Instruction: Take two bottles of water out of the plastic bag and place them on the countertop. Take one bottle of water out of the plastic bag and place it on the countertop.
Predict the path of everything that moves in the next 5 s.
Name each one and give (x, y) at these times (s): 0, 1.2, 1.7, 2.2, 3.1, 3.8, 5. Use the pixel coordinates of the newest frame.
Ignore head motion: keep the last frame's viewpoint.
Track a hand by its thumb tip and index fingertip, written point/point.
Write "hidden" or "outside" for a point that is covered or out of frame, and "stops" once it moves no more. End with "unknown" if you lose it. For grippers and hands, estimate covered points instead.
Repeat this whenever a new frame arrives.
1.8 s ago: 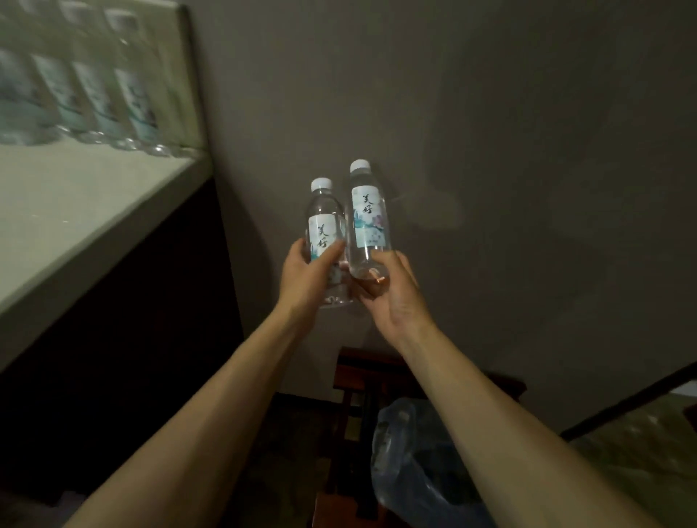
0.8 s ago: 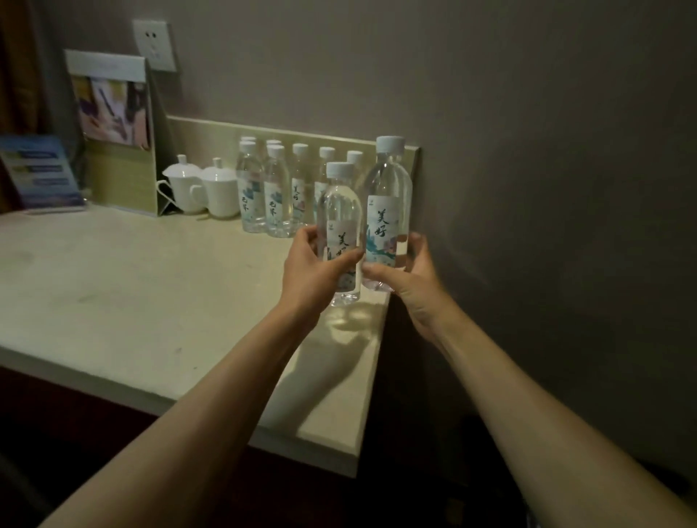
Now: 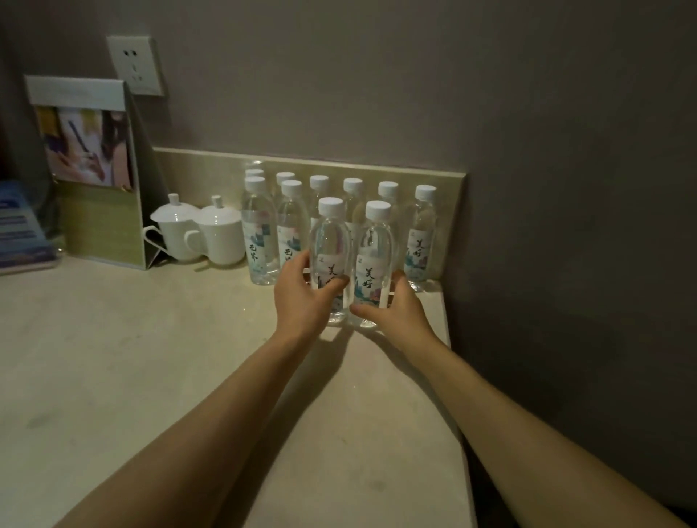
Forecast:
clear water bottle with white cap: (331, 261) (306, 243) (314, 239) (316, 237) (314, 235) (309, 235) (357, 255)
clear water bottle with white cap: (372, 266) (351, 249) (352, 244) (353, 241) (352, 241) (352, 242) (391, 258)
left hand: (346, 276)/(324, 251) (333, 282)/(316, 277) (332, 274)/(323, 265) (330, 273)/(323, 265) (329, 271)/(321, 267) (325, 270)/(319, 264) (615, 353)/(595, 378)
right hand: (350, 305)/(375, 273) (345, 289)/(372, 276) (346, 282)/(375, 270) (347, 278)/(377, 266) (347, 278)/(377, 266) (349, 278)/(376, 272) (688, 377)/(678, 398)

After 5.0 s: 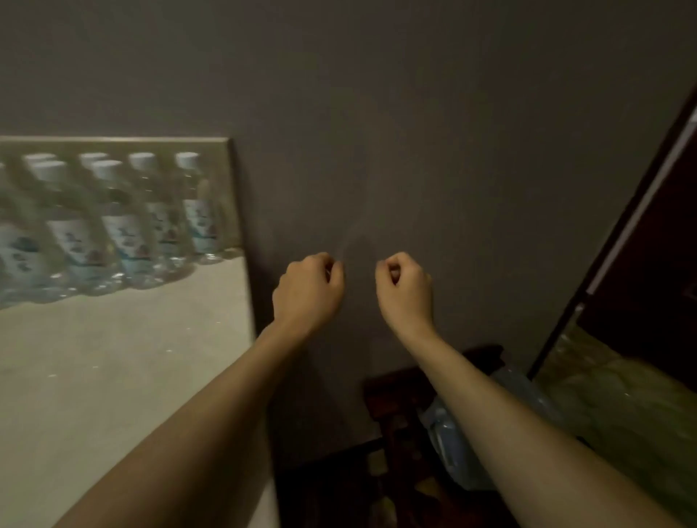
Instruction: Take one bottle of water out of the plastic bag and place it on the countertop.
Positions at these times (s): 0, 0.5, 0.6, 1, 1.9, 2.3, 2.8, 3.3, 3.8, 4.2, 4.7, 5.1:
clear water bottle with white cap: hidden hidden hidden hidden (450, 429) (451, 434) (447, 427) (428, 398) (417, 345) (437, 330) (432, 283) (322, 252)
left hand: (340, 257)/(336, 280) (490, 320)/(488, 336) (495, 331)/(493, 347) (472, 390)/(476, 399) (447, 451)/(444, 455) (449, 458)/(439, 461) (445, 427)/(435, 438) (425, 387)/(417, 401) (429, 337)/(415, 350) (453, 338)/(435, 345) (448, 297)/(443, 312) (339, 281)/(322, 280)
right hand: (382, 259)/(379, 274) (514, 328)/(512, 336) (519, 340)/(517, 344) (504, 393)/(503, 397) (470, 443)/(466, 450) (472, 446)/(468, 452) (481, 432)/(482, 440) (479, 408)/(483, 405) (415, 330)/(412, 351) (430, 323)/(436, 330) (433, 283)/(418, 286) (314, 251)/(321, 252)

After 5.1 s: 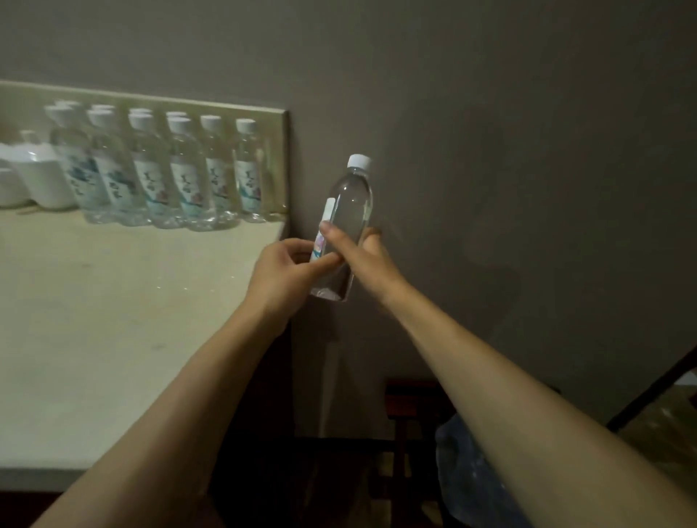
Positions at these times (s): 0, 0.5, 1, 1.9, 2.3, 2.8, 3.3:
clear water bottle with white cap: (342, 230) (247, 188) (238, 190) (239, 185) stops
left hand: (343, 257)/(333, 254) (239, 218)/(220, 206) (230, 208)/(216, 200) (225, 211)/(218, 207) stops
right hand: (321, 222)/(345, 230) (210, 190)/(260, 196) (216, 204)/(237, 188) (222, 202)/(246, 206) (223, 197)/(252, 198) (226, 198)/(249, 199) (227, 198)/(246, 202)

